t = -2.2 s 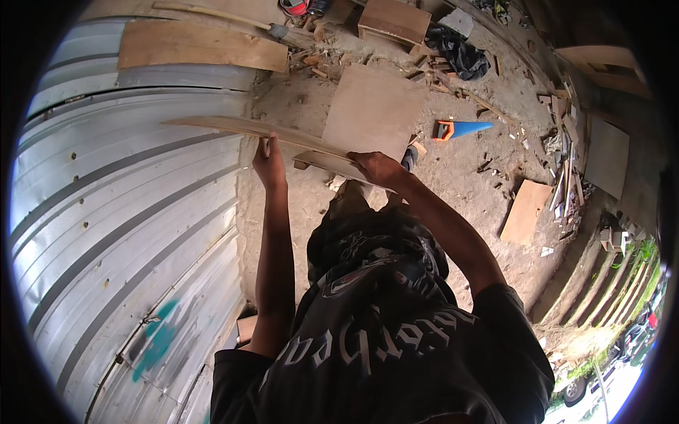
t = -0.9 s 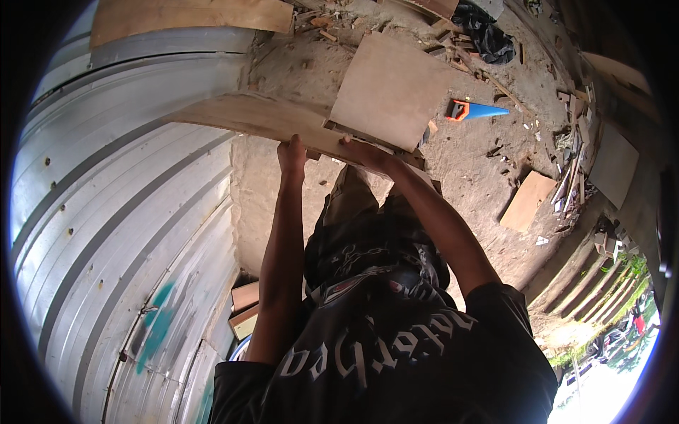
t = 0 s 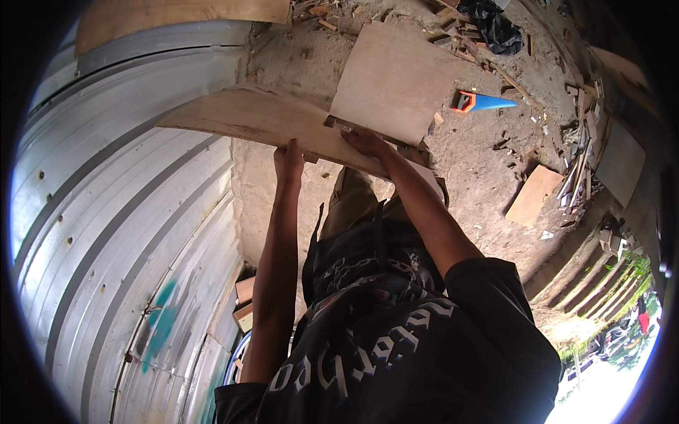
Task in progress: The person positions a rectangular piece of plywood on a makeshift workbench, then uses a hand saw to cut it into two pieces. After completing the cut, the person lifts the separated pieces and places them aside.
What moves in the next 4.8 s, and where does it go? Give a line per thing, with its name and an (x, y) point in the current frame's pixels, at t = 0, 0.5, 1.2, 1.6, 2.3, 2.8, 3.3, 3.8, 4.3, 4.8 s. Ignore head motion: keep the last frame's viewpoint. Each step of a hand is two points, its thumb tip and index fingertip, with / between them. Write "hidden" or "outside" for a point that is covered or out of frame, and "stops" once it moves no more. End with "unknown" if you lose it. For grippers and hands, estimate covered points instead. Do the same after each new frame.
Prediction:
L-shaped plywood sheet: (284, 119) (286, 116) (285, 119) (284, 116) (285, 116) (284, 118) (286, 121) (286, 117) (260, 101) (266, 171)
left hand: (293, 137)/(298, 139) (291, 133)/(294, 136) (292, 133)/(292, 135) (293, 129)/(294, 132) (297, 130)/(295, 131) (294, 130)/(295, 132) (324, 140)/(308, 133) (320, 138)/(309, 131) (285, 150)/(280, 136) (180, 211)/(192, 164)
right hand: (341, 131)/(350, 133) (340, 132)/(352, 133) (340, 131)/(352, 130) (347, 128)/(356, 129) (348, 129)/(360, 134) (340, 125)/(351, 135) (340, 128)/(349, 135) (337, 126)/(346, 133) (334, 116)/(344, 124) (401, 160)/(388, 151)

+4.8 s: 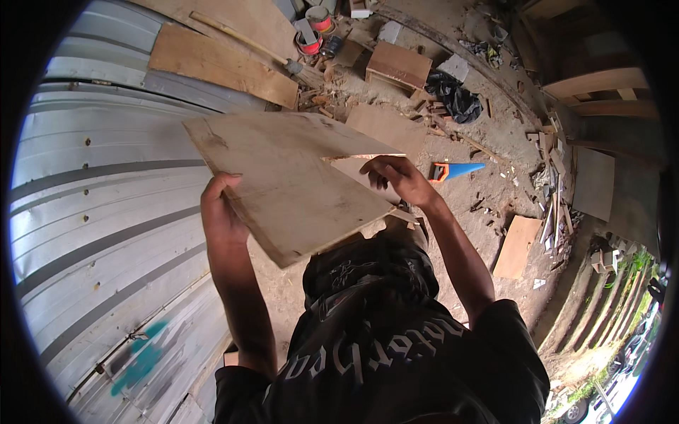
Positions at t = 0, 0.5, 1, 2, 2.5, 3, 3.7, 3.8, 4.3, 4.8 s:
L-shaped plywood sheet: (292, 170) (328, 103) (311, 151) (464, 125) (473, 177) (486, 218) (545, 103) (538, 86) (494, 31) (531, 25)
left hand: (233, 177)/(244, 158) (225, 111)/(267, 105) (321, 205)/(337, 205) (382, 175)/(389, 164) (386, 164)/(405, 165) (444, 181)/(452, 191) (521, 148)/(515, 125) (520, 138)/(513, 115) (490, 81)/(484, 70) (462, 19)/(451, 19)
right hand: (375, 171)/(367, 171) (422, 153)/(425, 141) (409, 170)/(421, 157) (503, 192)/(511, 191) (509, 237)/(509, 230) (512, 251)/(508, 241) (563, 182)/(547, 178) (560, 173)/(540, 168) (523, 87)/(513, 84) (559, 54)/(558, 56)

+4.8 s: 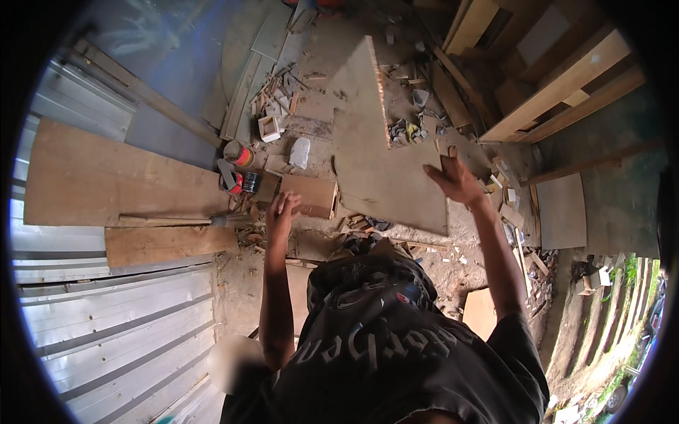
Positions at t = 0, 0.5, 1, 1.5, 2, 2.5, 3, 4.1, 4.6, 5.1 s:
L-shaped plywood sheet: (373, 159) (400, 179) (382, 162) (346, 157) (333, 179) (327, 187) stops
hand saw with orange handle: (401, 271) (401, 271) (401, 271) (401, 271) (401, 271) (401, 271) (401, 271) (390, 276) (393, 276) (410, 288)
left hand: (293, 196)/(292, 190) (345, 202)/(320, 171) (325, 170)/(304, 169) (299, 122)/(280, 126) (317, 186)/(314, 173) (316, 200)/(310, 186) (322, 215)/(320, 216) (389, 259)/(387, 261) (400, 261)/(399, 263) (403, 264)/(406, 264)
right hand: (430, 171)/(433, 169) (438, 151)/(436, 140) (442, 91)/(446, 70) (407, 190)/(406, 192) (368, 195)/(369, 205) (357, 201)/(369, 210) (363, 213)/(362, 217) (364, 282)/(371, 283) (375, 275)/(379, 277) (403, 294)/(398, 294)

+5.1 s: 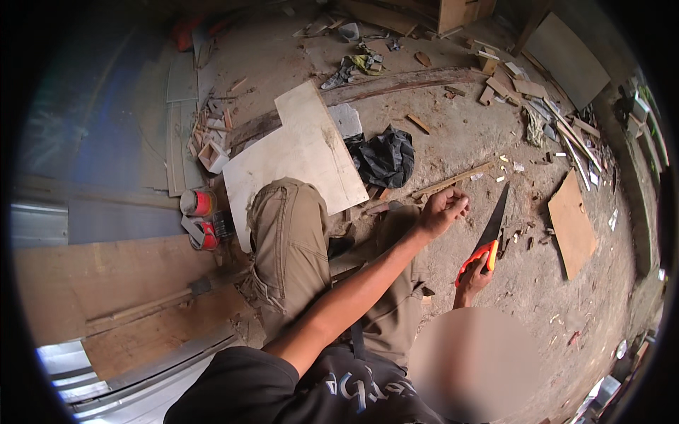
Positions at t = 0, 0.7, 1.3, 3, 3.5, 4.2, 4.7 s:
hand saw with orange handle: (488, 238) (371, 152) (387, 172) (326, 181) (327, 181) (330, 185) (320, 183)
left hand: (463, 197)/(467, 197) (300, 194)/(308, 189) (306, 229)/(314, 235) unknown
right hand: (487, 252)/(479, 256) (353, 189)/(353, 197) (377, 190)/(385, 187) (305, 195)/(317, 206) (309, 195)/(319, 205) (311, 201)/(318, 208) (301, 198)/(311, 205)

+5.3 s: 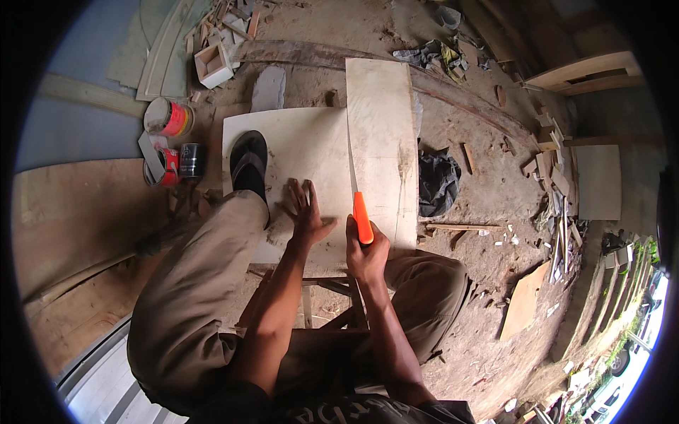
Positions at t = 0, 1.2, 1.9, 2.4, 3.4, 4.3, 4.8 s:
hand saw with orange handle: (355, 187) (358, 181) (354, 185) (360, 142) (360, 170) (366, 171) (359, 187)
left hand: (335, 214)/(311, 181) (333, 118)/(328, 109) (334, 117)/(328, 107) (330, 119)/(323, 115) (312, 141)/(315, 115) (336, 122)/(329, 119) (330, 124)/(322, 116)
right hand: (350, 220)/(356, 235) (355, 218)/(357, 229) (346, 219)/(347, 228) (355, 171)/(356, 186) (350, 202)/(354, 217) (364, 209)/(364, 221) (356, 226)/(358, 231)

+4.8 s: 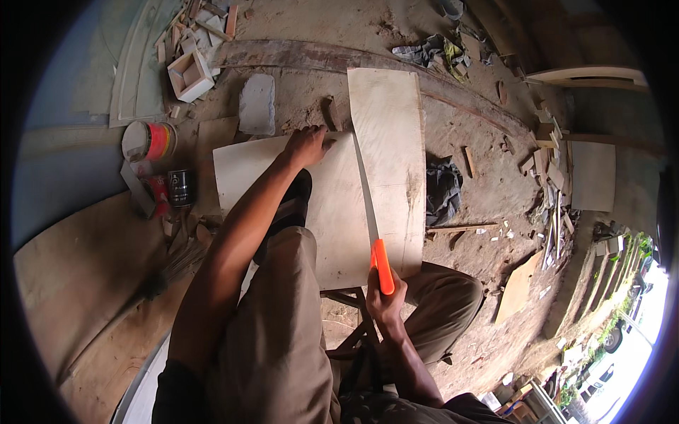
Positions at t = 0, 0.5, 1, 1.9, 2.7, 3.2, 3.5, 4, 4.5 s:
hand saw with orange handle: (373, 228) (367, 208) (365, 168) (361, 145) (360, 121) (375, 245) (364, 150) (379, 246) (369, 142)
left hand: (332, 143)/(322, 133) (337, 145)/(320, 136) (339, 148)/(323, 138) (339, 145)/(323, 136) (342, 147)/(328, 137) (339, 145)/(324, 134) (338, 145)/(321, 135) (343, 151)/(326, 137) (342, 144)/(325, 134)
right hand: (373, 269)/(375, 272) (371, 249)/(368, 255) (365, 203)/(365, 211) (350, 168)/(351, 168) (357, 152)/(361, 168) (373, 301)/(375, 310) (362, 185)/(368, 198) (378, 307)/(381, 311) (364, 188)/(368, 200)

